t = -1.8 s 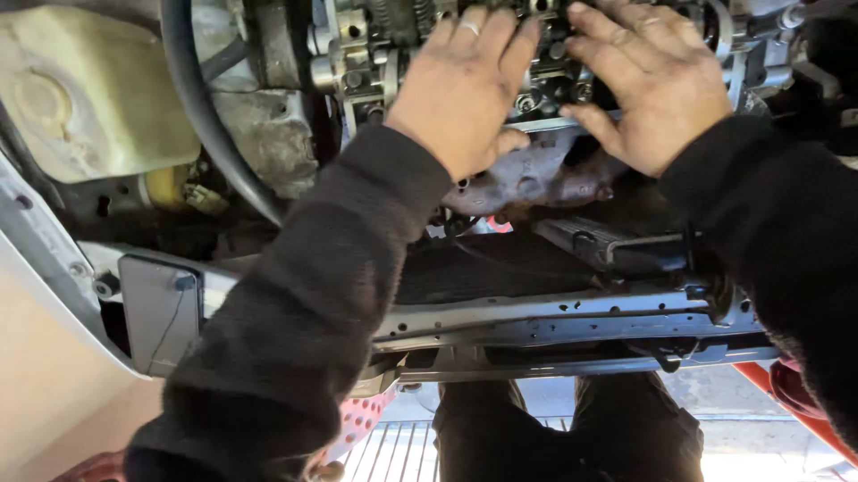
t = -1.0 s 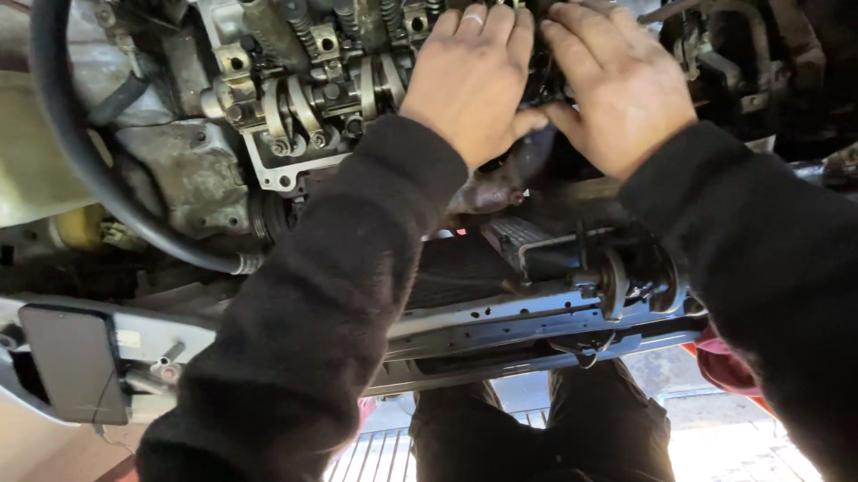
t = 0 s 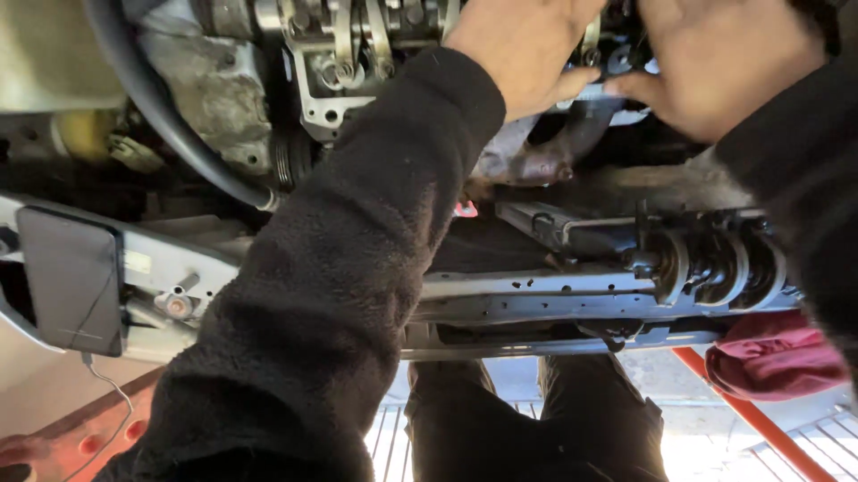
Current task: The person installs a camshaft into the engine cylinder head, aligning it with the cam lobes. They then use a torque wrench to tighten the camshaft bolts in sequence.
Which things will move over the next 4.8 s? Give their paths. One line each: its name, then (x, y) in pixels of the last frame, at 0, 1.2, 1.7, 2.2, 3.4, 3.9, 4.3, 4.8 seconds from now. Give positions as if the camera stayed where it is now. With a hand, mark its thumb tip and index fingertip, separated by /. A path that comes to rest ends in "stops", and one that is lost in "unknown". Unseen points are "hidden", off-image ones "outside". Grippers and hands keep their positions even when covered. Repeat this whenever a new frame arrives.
metal rocker arm shaft assembly: (496, 11) (517, 23) (494, 14) (489, 4) (480, 2) outside outside (489, 16)
left hand: (591, 77)/outside (290, 9)/(287, 7) (285, 64)/(277, 39) (289, 70)/(284, 48) (379, 67)/(385, 16) outside (614, 31)/(580, 9) (627, 65)/(625, 3)
right hand: (622, 88)/(644, 1) (798, 39)/(767, 58) unknown

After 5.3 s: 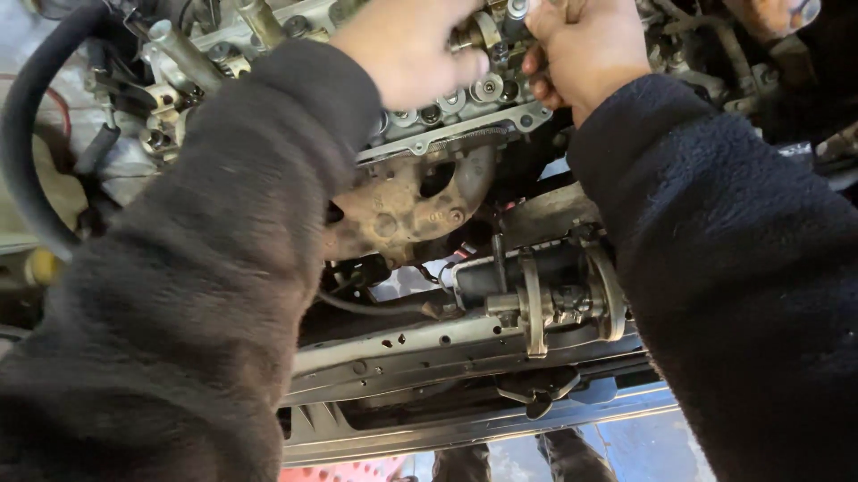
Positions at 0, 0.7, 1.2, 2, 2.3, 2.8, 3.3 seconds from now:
metal rocker arm shaft assembly: (349, 78) (339, 80) (328, 89) (370, 87) stops
orange-handled ratchet wrench with extension: (751, 11) outside outside outside outside outside outside
red shop rag: (725, 418) (725, 418) (725, 418) (725, 418) (725, 418) outside outside
left hand: (483, 61)/(488, 2) (419, 61)/(408, 52) (411, 64)/(406, 52) unknown
right hand: (531, 10)/(530, 32) (526, 6)/(532, 39) (526, 8)/(529, 35) outside/(543, 22) outside (837, 409)/outside outside/(853, 357)

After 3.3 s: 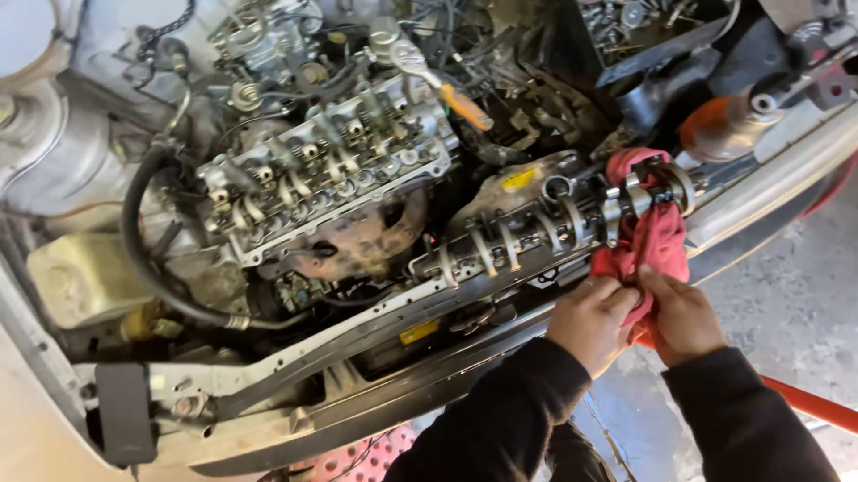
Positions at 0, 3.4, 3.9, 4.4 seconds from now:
red shop rag: (646, 248) (594, 286) stops
left hand: (632, 324)/(637, 304) (422, 150)/(404, 125) (411, 143)/(408, 123) (393, 137)/(396, 124)

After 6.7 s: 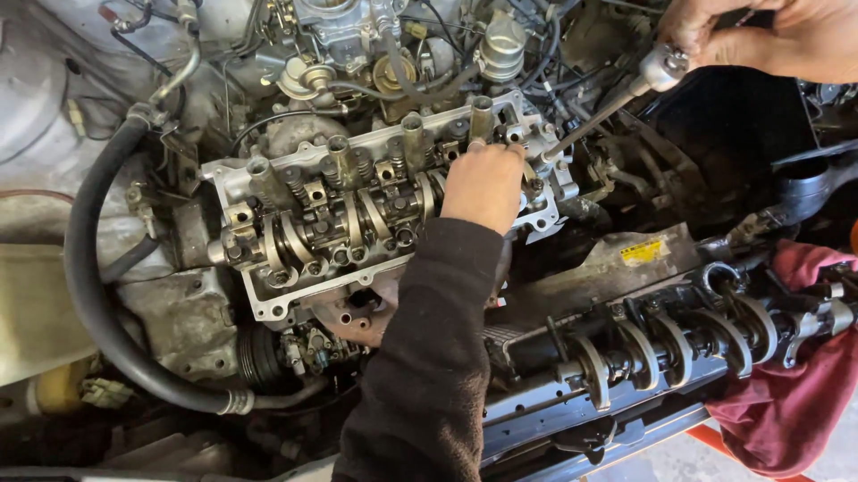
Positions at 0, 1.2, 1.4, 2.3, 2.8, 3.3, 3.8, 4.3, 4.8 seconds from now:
metal rocker arm shaft assembly: (389, 210) (387, 206) (384, 205) (377, 198) (377, 197) (377, 196) (378, 202) (380, 200) (381, 208)
orange-handled ratchet wrench with extension: (664, 70) (658, 86) (655, 89) (630, 74) (626, 66) (626, 65) (619, 74) (619, 80) (618, 106)
left hand: (508, 169)/(511, 161) (514, 162)/(511, 157) (510, 168)/(509, 159) (533, 197)/(509, 149) (530, 193)/(502, 151) (524, 196)/(497, 142) (523, 203)/(498, 154) (521, 208)/(501, 146) (447, 140)/(437, 117)
right hand: (692, 61)/(692, 41) (638, 139)/(615, 87) (651, 132)/(620, 91) (616, 114)/(588, 74) (609, 102)/(587, 67) (609, 103)/(587, 69) (604, 112)/(584, 71) (600, 123)/(584, 68) (564, 207)/(586, 162)

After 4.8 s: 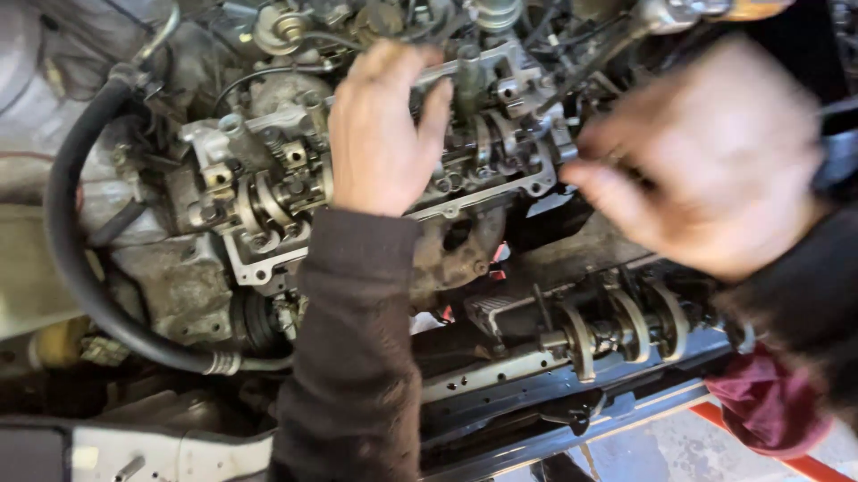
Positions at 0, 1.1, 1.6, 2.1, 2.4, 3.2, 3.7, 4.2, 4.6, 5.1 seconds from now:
metal rocker arm shaft assembly: (375, 167) (371, 176) (372, 179) (371, 181) (366, 183) (342, 201) (327, 205) (309, 203) (320, 201) (376, 194)
left hand: (446, 93)/(436, 67) (445, 206)/(413, 138) (443, 208)/(413, 136) (446, 211)/(417, 141) (350, 202)/(310, 131) (281, 269)/(241, 196) (280, 274)/(234, 198) (207, 251)/(187, 229) (221, 253)/(192, 227) (209, 248)/(206, 226)
right hand: (567, 166)/(593, 112) (485, 196)/(469, 132) (488, 196)/(469, 133) (494, 200)/(474, 134) (487, 214)/(463, 131) (332, 257)/(307, 182) (317, 259)/(285, 193) (325, 256)/(286, 190) (326, 255)/(290, 191) (437, 229)/(393, 165)

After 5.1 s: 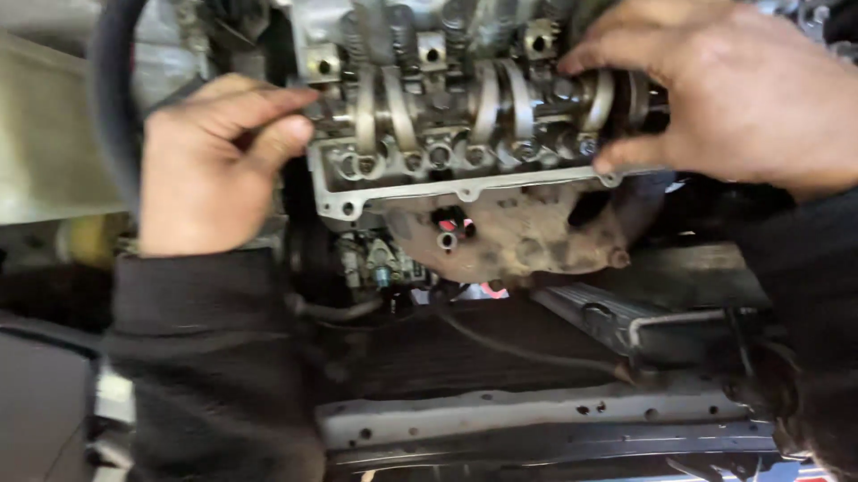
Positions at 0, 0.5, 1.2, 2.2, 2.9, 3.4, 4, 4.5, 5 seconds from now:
metal rocker arm shaft assembly: (556, 96) (546, 98) (541, 83) (532, 96) (505, 104) (475, 108) (425, 115) (452, 105) (501, 76)
left hand: (306, 129)/(308, 94) (299, 111)/(307, 89) (288, 108)/(297, 81) (290, 123)/(298, 96) (288, 123)/(294, 116) (308, 126)/(306, 127) (307, 111)/(294, 114) (289, 120)/(282, 90) (287, 114)/(286, 80)
right hand: (606, 165)/(578, 61) (575, 173)/(571, 61) (579, 148)/(587, 48) (554, 120)/(566, 86) (527, 175)/(494, 80) (502, 162)/(497, 89) (400, 191)/(353, 85) (350, 189)/(320, 68) (352, 176)/(330, 40)

